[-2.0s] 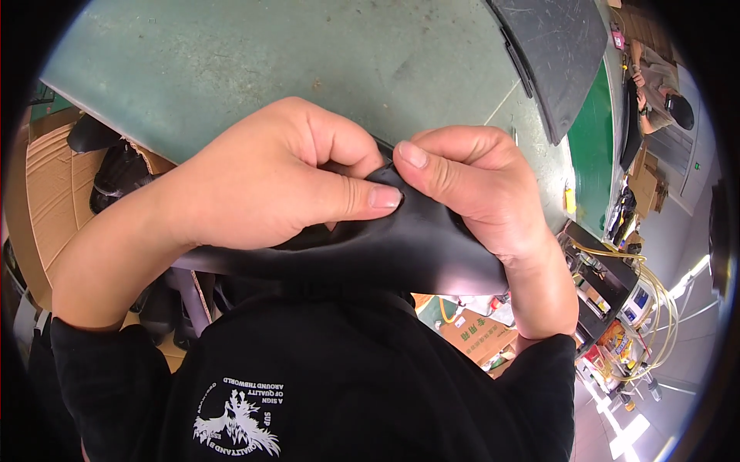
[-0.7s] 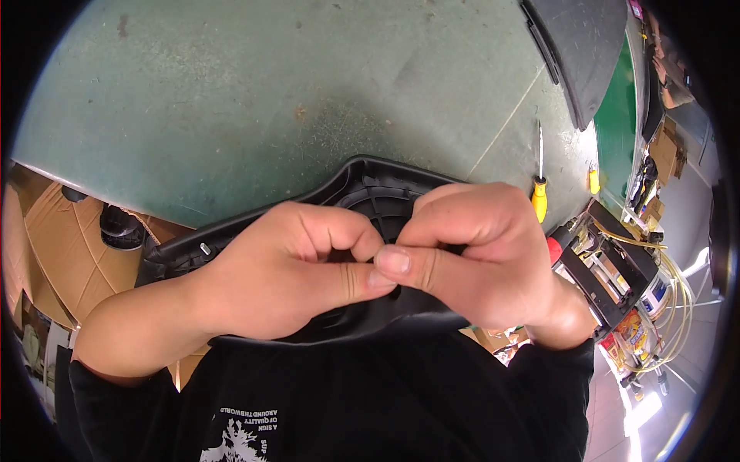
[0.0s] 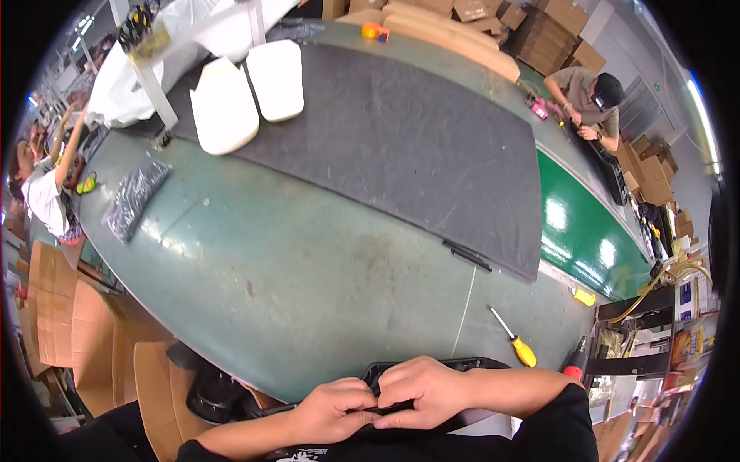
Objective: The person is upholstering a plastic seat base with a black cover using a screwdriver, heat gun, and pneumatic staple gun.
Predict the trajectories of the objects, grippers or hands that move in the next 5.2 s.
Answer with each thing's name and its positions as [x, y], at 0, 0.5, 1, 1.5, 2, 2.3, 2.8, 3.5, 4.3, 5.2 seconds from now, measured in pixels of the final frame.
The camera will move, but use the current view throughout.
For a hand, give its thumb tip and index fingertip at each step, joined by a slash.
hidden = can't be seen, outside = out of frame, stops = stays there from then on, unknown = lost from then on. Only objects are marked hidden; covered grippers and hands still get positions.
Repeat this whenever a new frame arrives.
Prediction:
black covered seat base: [387, 398] [372, 406] [364, 419] [373, 413] [373, 389] [374, 396] [386, 412] [381, 391] [370, 364] [403, 363]
left hand: [379, 420]/[376, 409] [379, 405]/[377, 406] [378, 394]/[376, 398] [379, 396]/[380, 397] [398, 420]/[389, 420] [397, 436]/[387, 428] [395, 442]/[393, 441] [416, 394]/[405, 396] [426, 378]/[421, 372] [424, 377]/[423, 376]
right hand: [379, 425]/[388, 410] [387, 412]/[384, 405] [381, 394]/[390, 392] [381, 394]/[390, 396] [390, 409]/[403, 407] [392, 431]/[401, 426] [400, 450]/[415, 440] [443, 414]/[442, 409] [439, 385]/[434, 383] [515, 403]/[531, 377]

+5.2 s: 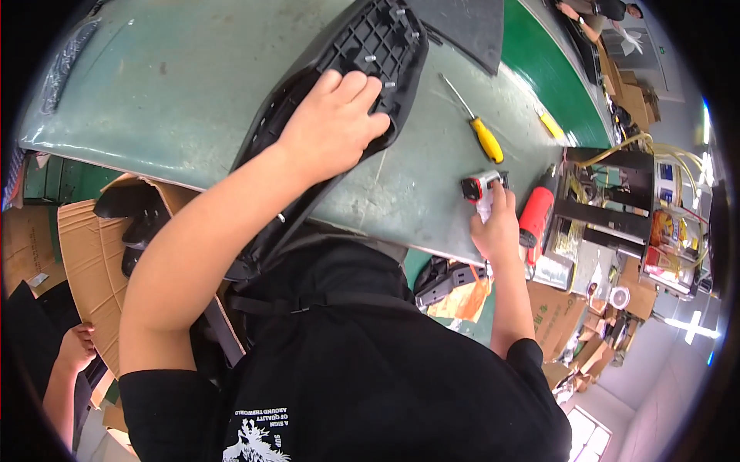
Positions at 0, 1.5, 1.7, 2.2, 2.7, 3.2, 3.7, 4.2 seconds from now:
black covered seat base: [335, 110] [329, 109] [329, 111] [327, 112] [331, 156] [342, 96] [345, 102] [332, 116]
gray and red pneumatic staple gun: [486, 196] [424, 193] [427, 192] [416, 214] [405, 205] [410, 209] [477, 194] [467, 171]
left hand: [365, 130]/[363, 129] [381, 130]/[379, 129] [382, 128]/[379, 129] [388, 128]/[381, 126] [395, 120]/[386, 114] [388, 106]/[393, 99] [376, 123]/[384, 102] [373, 123]/[376, 99]
right hand: [482, 213]/[499, 181] [424, 192]/[426, 198] [425, 192]/[426, 199] [414, 213]/[421, 207] [408, 198]/[413, 203] [406, 189]/[401, 201] [471, 205]/[476, 196] [457, 188]/[470, 176]

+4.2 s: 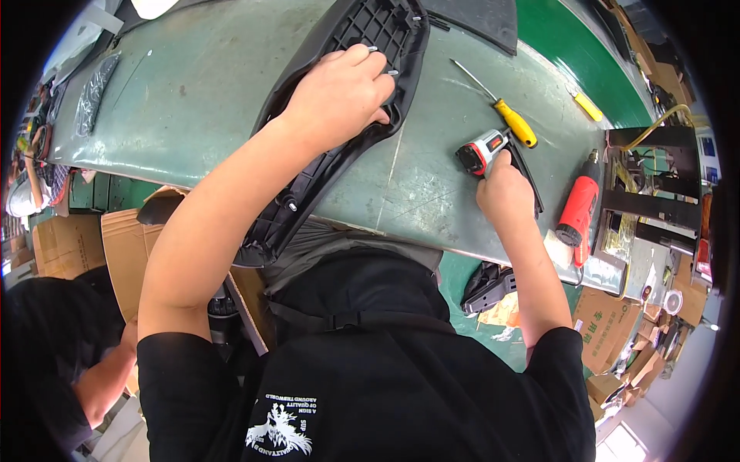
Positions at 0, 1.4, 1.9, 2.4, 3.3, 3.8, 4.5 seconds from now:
black covered seat base: [335, 115] [312, 97] [278, 156] [289, 164] [289, 142] [281, 145] [311, 131]
gray and red pneumatic staple gun: [491, 159] [481, 173] stops
left hand: [380, 117]/[376, 92] [370, 124]/[358, 106] [335, 163]/[324, 136] [282, 111]/[288, 113] [284, 84]/[288, 88] [284, 85]/[307, 88] [273, 91]/[283, 94]
right hand: [490, 181]/[502, 167] [391, 127]/[386, 106] [318, 139]/[325, 130] [272, 104]/[279, 105] [278, 80]/[293, 94] [269, 79]/[292, 94] outside

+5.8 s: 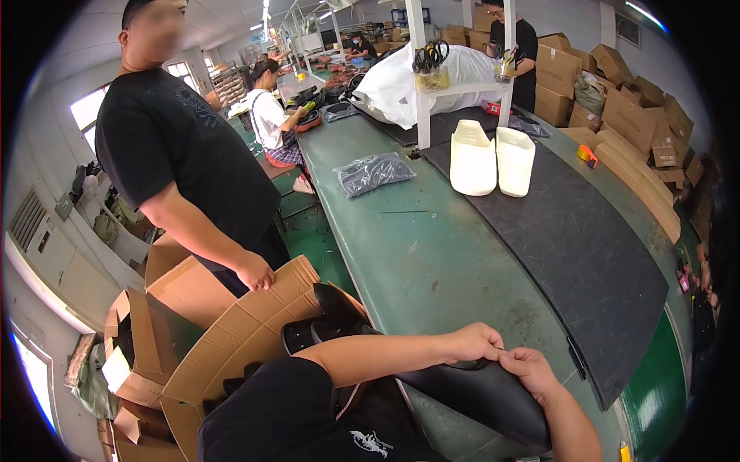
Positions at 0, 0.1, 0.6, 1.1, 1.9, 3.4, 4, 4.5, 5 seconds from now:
black covered seat base: [462, 387] [463, 387] [464, 390] [475, 393] [468, 397] [471, 407] [464, 405] [460, 413] [466, 405]
left hand: [500, 359]/[498, 359] [502, 358]/[497, 359] [500, 360]/[495, 361] [483, 377]/[493, 363] [489, 391]/[497, 370] [452, 438]/[457, 434] [454, 435]/[453, 436] [444, 440]/[444, 442] [454, 437]/[459, 432]
right hand: [500, 354]/[500, 363] [500, 354]/[500, 362] [497, 355]/[498, 365] [486, 359]/[488, 366] [493, 368]/[488, 368] outside outside outside outside

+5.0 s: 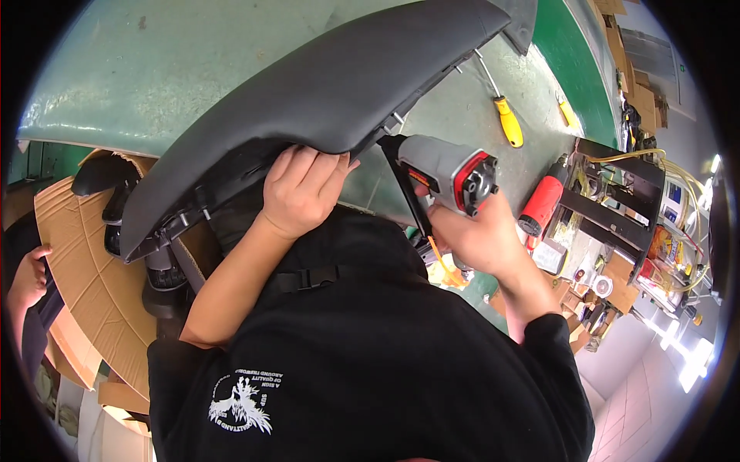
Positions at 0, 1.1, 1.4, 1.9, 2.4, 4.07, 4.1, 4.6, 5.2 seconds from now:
black covered seat base: [318, 110] [308, 102] [322, 89] [314, 93] [318, 95] [299, 75] [302, 80] [312, 84] [284, 88]
gray and red pneumatic staple gun: [449, 179] [391, 185] [469, 170] [486, 168] [492, 185] [484, 168] [483, 169] [483, 170] [478, 198]
left hand: [344, 164]/[344, 153] [324, 169]/[320, 156] [325, 169]/[326, 154] [319, 170]/[323, 155] [323, 173]/[335, 151] [259, 50]/outside [265, 53]/outside [330, 115]/[355, 100] [334, 113]/[344, 103]
right hand: [431, 215]/[425, 209] [389, 209]/[393, 193] [455, 195]/[467, 184] [457, 187]/[477, 168] [371, 157]/[361, 149] [474, 198]/[498, 168] [475, 197]/[499, 167] [472, 198]/[498, 165] [400, 107]/[382, 77]

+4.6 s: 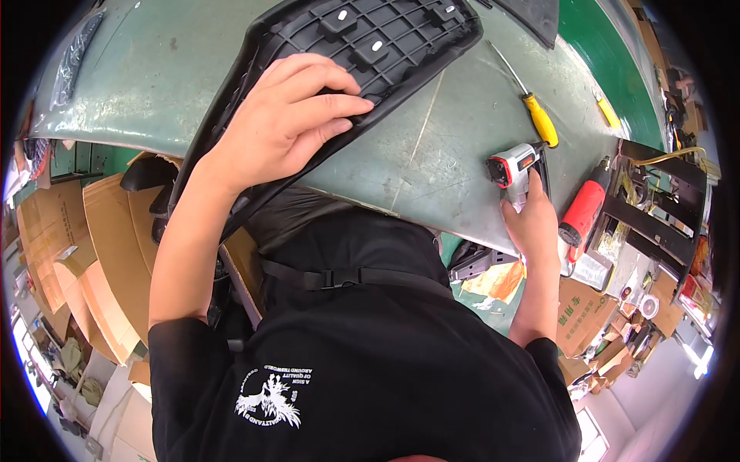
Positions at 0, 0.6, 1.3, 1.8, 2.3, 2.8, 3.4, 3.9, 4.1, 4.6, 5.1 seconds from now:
black covered seat base: [318, 92] [293, 98] [314, 172] [303, 152] [282, 131] [299, 133] [330, 172] [352, 141] [363, 127] [357, 93] [365, 115]
gray and red pneumatic staple gun: [517, 173] [496, 199] stops
left hand: [339, 119]/[359, 104] [342, 117]/[347, 107] [307, 147]/[306, 145] [299, 124]/[300, 132] [306, 125]/[300, 134] [322, 142]/[318, 142] [364, 211]/[362, 201] [399, 165]/[394, 162] [391, 155]/[389, 149] [341, 89]/[338, 88] [388, 139]/[382, 133]
right hand: [507, 204]/[533, 169] [399, 107]/[376, 79] [295, 107]/[307, 115] [289, 93]/[310, 117] [298, 99]/[315, 106] [318, 117]/[332, 118] [367, 226]/[376, 201] [428, 166]/[434, 146] [461, 167]/[466, 153] [492, 155]/[497, 137] [509, 206]/[534, 180]

